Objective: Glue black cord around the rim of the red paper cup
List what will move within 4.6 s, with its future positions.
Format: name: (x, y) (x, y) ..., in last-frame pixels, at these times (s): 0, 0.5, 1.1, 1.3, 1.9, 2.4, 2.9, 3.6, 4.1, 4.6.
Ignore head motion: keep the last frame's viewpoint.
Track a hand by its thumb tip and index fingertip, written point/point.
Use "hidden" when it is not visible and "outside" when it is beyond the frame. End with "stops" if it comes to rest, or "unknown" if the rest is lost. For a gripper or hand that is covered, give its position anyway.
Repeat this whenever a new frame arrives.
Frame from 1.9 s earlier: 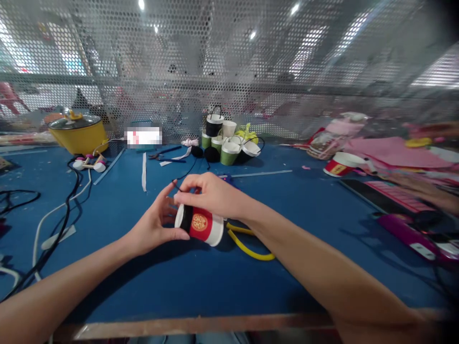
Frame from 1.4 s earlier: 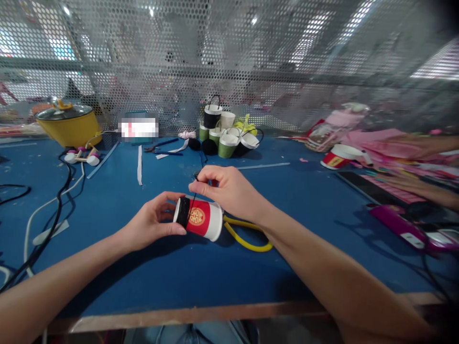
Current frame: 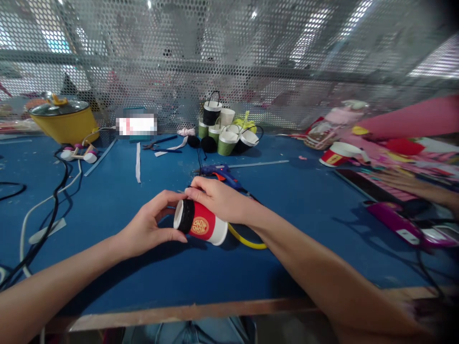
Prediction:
red paper cup: (202, 223) (199, 220) (199, 224) (199, 224) (189, 226) (205, 249) (198, 224) (194, 213) (191, 211) (187, 208)
blue hot glue gun: (221, 173) (221, 173) (221, 173) (221, 173) (221, 173) (221, 173) (219, 172) (227, 175) (236, 198) (234, 206)
black cord: (190, 187) (190, 185) (191, 184) (189, 189) (182, 190) (170, 193) (160, 189) (157, 184) (156, 181) (153, 180)
left hand: (187, 238)/(189, 198) (183, 226)/(188, 197) (187, 225)/(190, 206) (187, 226)/(190, 204) (184, 220)/(182, 204) (190, 248)/(198, 208) (182, 224)/(171, 171) (182, 215)/(167, 166) (178, 212)/(165, 164) (178, 207)/(160, 163)
right hand: (185, 189)/(194, 198) (186, 189)/(195, 197) (184, 195)/(194, 202) (184, 196)/(192, 203) (178, 204)/(183, 205) (156, 178)/(166, 181) (228, 180)/(229, 178) (221, 190)/(223, 195) (224, 205)/(222, 212) (224, 211)/(232, 219)

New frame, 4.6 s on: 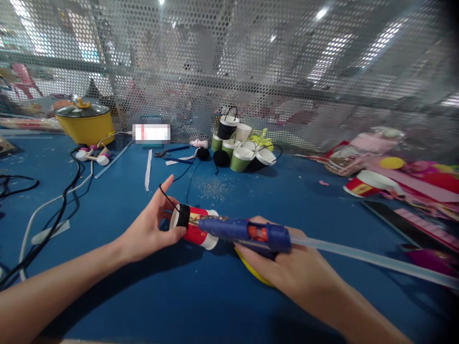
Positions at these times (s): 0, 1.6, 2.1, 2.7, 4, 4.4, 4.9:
blue hot glue gun: (250, 234) hidden hidden (250, 226) (255, 234) (246, 220) (239, 186)
left hand: (185, 226)/(171, 175) (185, 228)/(172, 177) (185, 238)/(179, 179) (184, 241)/(180, 181) (184, 233)/(176, 176) (185, 237)/(181, 181) (185, 238)/(180, 180)

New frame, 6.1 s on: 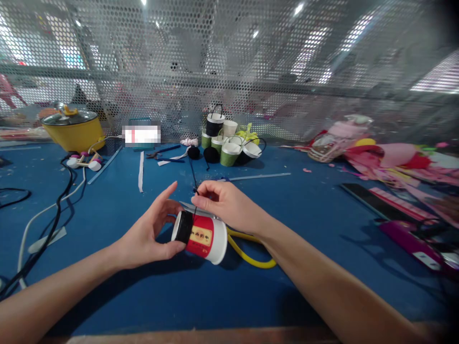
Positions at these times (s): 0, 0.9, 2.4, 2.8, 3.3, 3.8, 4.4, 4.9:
red paper cup: (201, 236) (203, 238) (192, 243) (200, 241) (199, 237) (193, 225) (188, 220) (186, 219)
blue hot glue gun: hidden (222, 189) (222, 189) (222, 189) (222, 189) (223, 179) (231, 208) (230, 218)
black cord: (196, 196) (195, 195) (184, 204) (183, 195) (175, 186) stops
left hand: (184, 242)/(177, 183) (188, 248)/(183, 191) (186, 235)/(185, 196) (187, 240)/(181, 190) (185, 237)/(192, 213) (180, 229)/(185, 202) (179, 222)/(181, 198) (177, 221)/(179, 196)
right hand: (186, 202)/(199, 204) (193, 206)/(200, 214) (182, 218)/(185, 218) (183, 199)/(189, 206) (218, 168)/(219, 178) (231, 191)/(227, 185) (226, 220)/(226, 226) (228, 226)/(228, 231)

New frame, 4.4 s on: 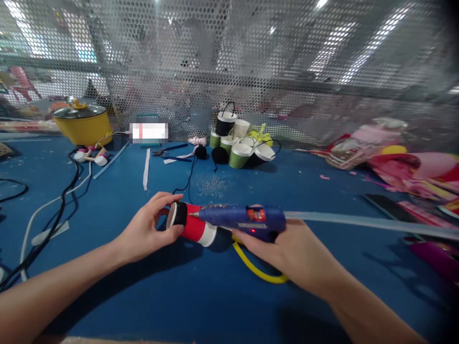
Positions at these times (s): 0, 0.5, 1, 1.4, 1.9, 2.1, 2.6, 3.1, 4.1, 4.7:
blue hot glue gun: (244, 219) (242, 229) (240, 235) (243, 222) (243, 218) (242, 218) (241, 232) (242, 231) (242, 228) (245, 222)
left hand: (183, 226)/(186, 200) (180, 224)/(184, 198) (179, 225)/(184, 196) (179, 230)/(189, 198) (179, 233)/(191, 200) (179, 234)/(191, 200) (181, 225)/(185, 195) (178, 228)/(185, 194) stops
right hand: (235, 228)/(235, 234) (237, 236)/(237, 240) (238, 238)/(233, 240) (237, 230)/(242, 236) (239, 228)/(244, 235) (237, 227)/(242, 232) (238, 237)/(239, 246) unknown

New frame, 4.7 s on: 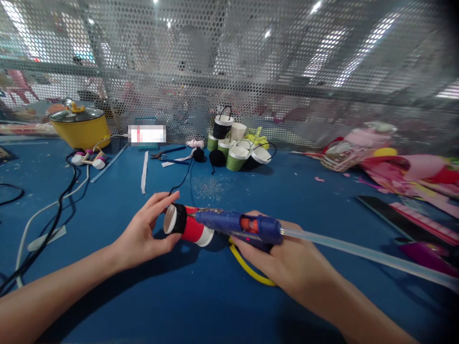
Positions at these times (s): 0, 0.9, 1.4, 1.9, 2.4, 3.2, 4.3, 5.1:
red paper cup: (189, 226) (195, 233) (195, 235) (199, 240) (202, 245) (201, 249) stops
blue hot glue gun: (241, 226) (219, 189) (228, 193) (228, 193) (228, 193) (228, 193) (228, 193) (220, 191)
black cord: (177, 187) (177, 187) (178, 195) (199, 199) (195, 199) (196, 206) (190, 199) (161, 209)
left hand: (177, 232)/(182, 195) (176, 240)/(185, 195) (179, 239)/(180, 186) (182, 245)/(187, 197) (182, 252)/(191, 205) (192, 248)/(194, 224) (190, 252)/(195, 226) (187, 251)/(175, 185)
right hand: (235, 233)/(239, 240) (221, 189)/(226, 196) (177, 206)/(179, 211) (191, 204)/(200, 207) (189, 208)/(199, 216) (194, 218)/(203, 227) (187, 207)/(193, 213) (234, 205)/(231, 202)

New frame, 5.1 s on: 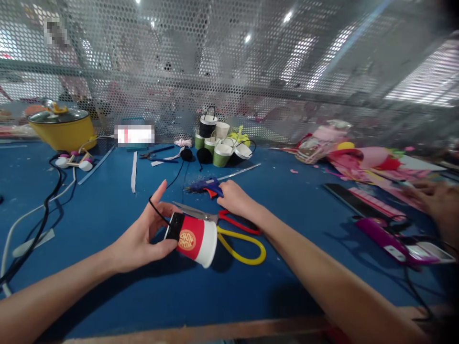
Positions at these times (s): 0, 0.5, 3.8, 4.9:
red paper cup: (192, 238) (186, 227) (180, 219) (184, 223)
blue hot glue gun: (209, 186) (220, 176) (229, 222) (226, 212)
left hand: (178, 239)/(165, 181) (173, 233)/(163, 178) (169, 228)/(164, 176) (167, 233)/(169, 183)
right hand: (221, 198)/(218, 195) (223, 193)/(227, 192) (232, 231)/(219, 234) (222, 218)/(214, 222)

